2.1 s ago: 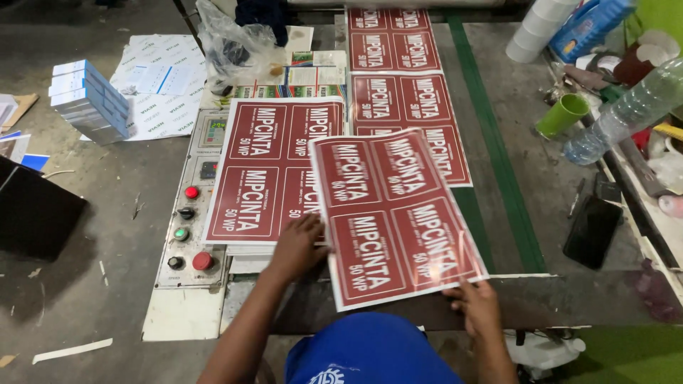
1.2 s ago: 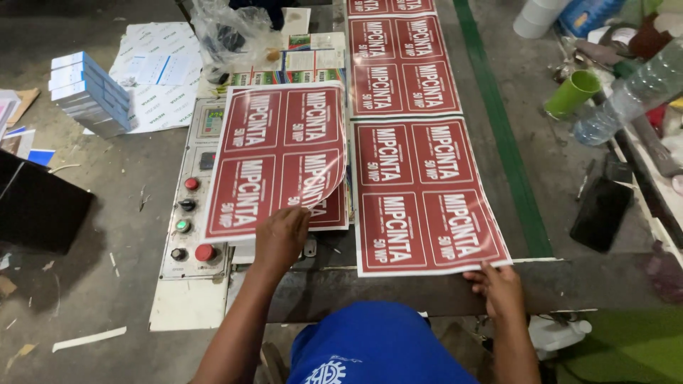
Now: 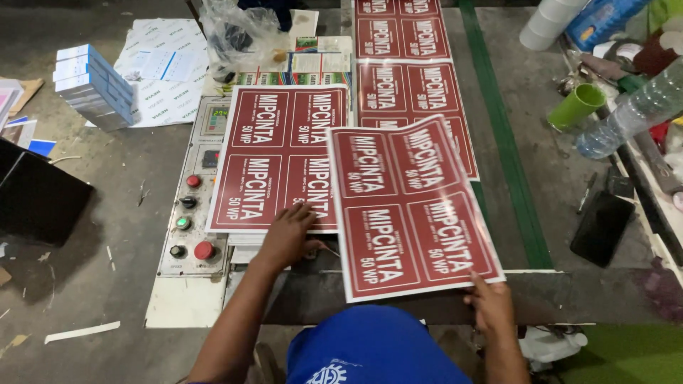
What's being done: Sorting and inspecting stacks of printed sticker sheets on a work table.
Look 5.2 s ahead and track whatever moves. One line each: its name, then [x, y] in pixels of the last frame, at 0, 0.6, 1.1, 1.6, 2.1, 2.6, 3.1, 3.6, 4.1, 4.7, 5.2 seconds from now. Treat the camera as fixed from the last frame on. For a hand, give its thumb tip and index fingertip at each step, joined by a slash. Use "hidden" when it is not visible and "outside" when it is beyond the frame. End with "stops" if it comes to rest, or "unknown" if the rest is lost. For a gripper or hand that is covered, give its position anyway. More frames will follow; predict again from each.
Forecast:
red MIPCINTA sticker sheet: [411, 205] [435, 217] [419, 183] [381, 22] stops
red MIPCINTA sticker sheet: [281, 155] [284, 156] [282, 160] [322, 202] [411, 210] [434, 217] [418, 188] [415, 157] [391, 10] stops
red MIPCINTA sticker sheet: hidden hidden hidden [274, 157] [274, 157] [278, 155] [277, 166] [277, 171] [321, 200] [427, 217] [430, 217]
left hand: [320, 240]/[315, 220] [296, 205]/[291, 208] [282, 192]/[279, 188] [387, 274]/[382, 264] [324, 254]/[319, 230] [302, 218]/[299, 217] [295, 220]/[294, 218] [304, 224]/[303, 222] [381, 269]/[378, 264] [324, 246]/[320, 219] [309, 227]/[308, 223]
right hand: [472, 273]/[471, 268] [499, 294]/[499, 290] [482, 252]/[481, 249] [401, 271]/[395, 267] [485, 281]/[483, 272] [504, 296]/[503, 289] [479, 260]/[475, 257] [467, 217]/[463, 219] [396, 262]/[387, 259] [486, 285]/[486, 277] [490, 288]/[488, 280]

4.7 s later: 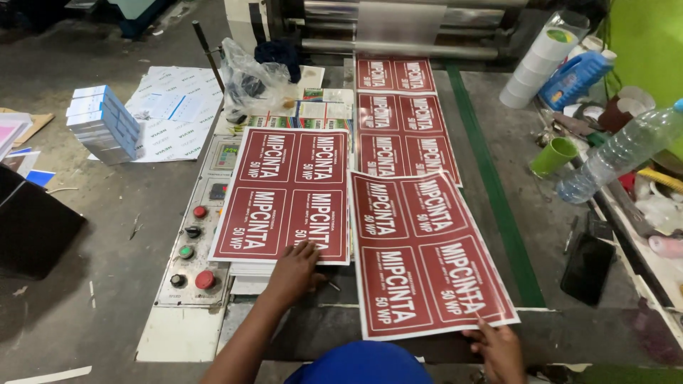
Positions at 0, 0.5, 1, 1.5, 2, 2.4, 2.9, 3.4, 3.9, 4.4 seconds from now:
red MIPCINTA sticker sheet: [423, 249] [426, 248] [412, 199] [393, 74] stops
red MIPCINTA sticker sheet: [287, 190] [290, 187] [292, 192] [331, 225] [421, 239] [422, 232] [414, 202] [394, 78] stops
red MIPCINTA sticker sheet: hidden hidden hidden [284, 184] [284, 184] [293, 186] [290, 184] [295, 180] [362, 224] [425, 233]
left hand: [323, 275]/[320, 249] [309, 256]/[308, 252] [296, 234]/[292, 236] [388, 301]/[384, 289] [311, 269]/[309, 251] [298, 252]/[299, 250] [290, 235]/[285, 232] [313, 256]/[312, 249] [347, 281]/[345, 272] [298, 255]/[298, 251]
right hand: [481, 320]/[480, 312] [484, 322]/[482, 315] [456, 258]/[453, 256] [395, 292]/[384, 290] [480, 311]/[477, 310] [475, 310]/[473, 307] [458, 264]/[458, 259] [422, 268]/[418, 262] [427, 294]/[423, 289] [485, 317]/[481, 314]

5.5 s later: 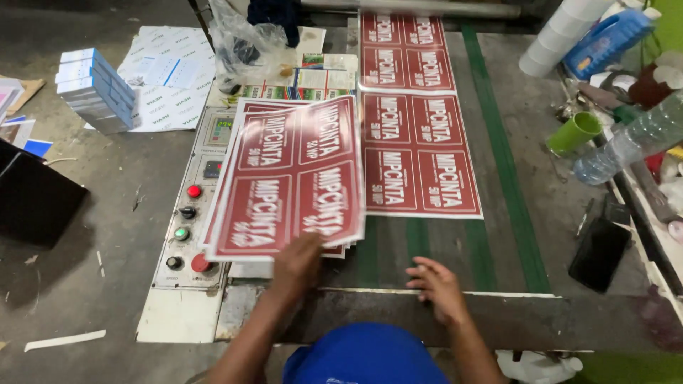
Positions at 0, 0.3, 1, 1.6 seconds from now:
red MIPCINTA sticker sheet: [292, 176] [327, 206] [432, 225] [416, 177]
left hand: [317, 249]/[320, 239] [378, 286]/[377, 270] [297, 242]/[300, 233] [282, 229]/[282, 225]
right hand: [423, 267]/[418, 259] [394, 272]/[387, 268] [494, 303]/[491, 299] [477, 248]/[473, 247]

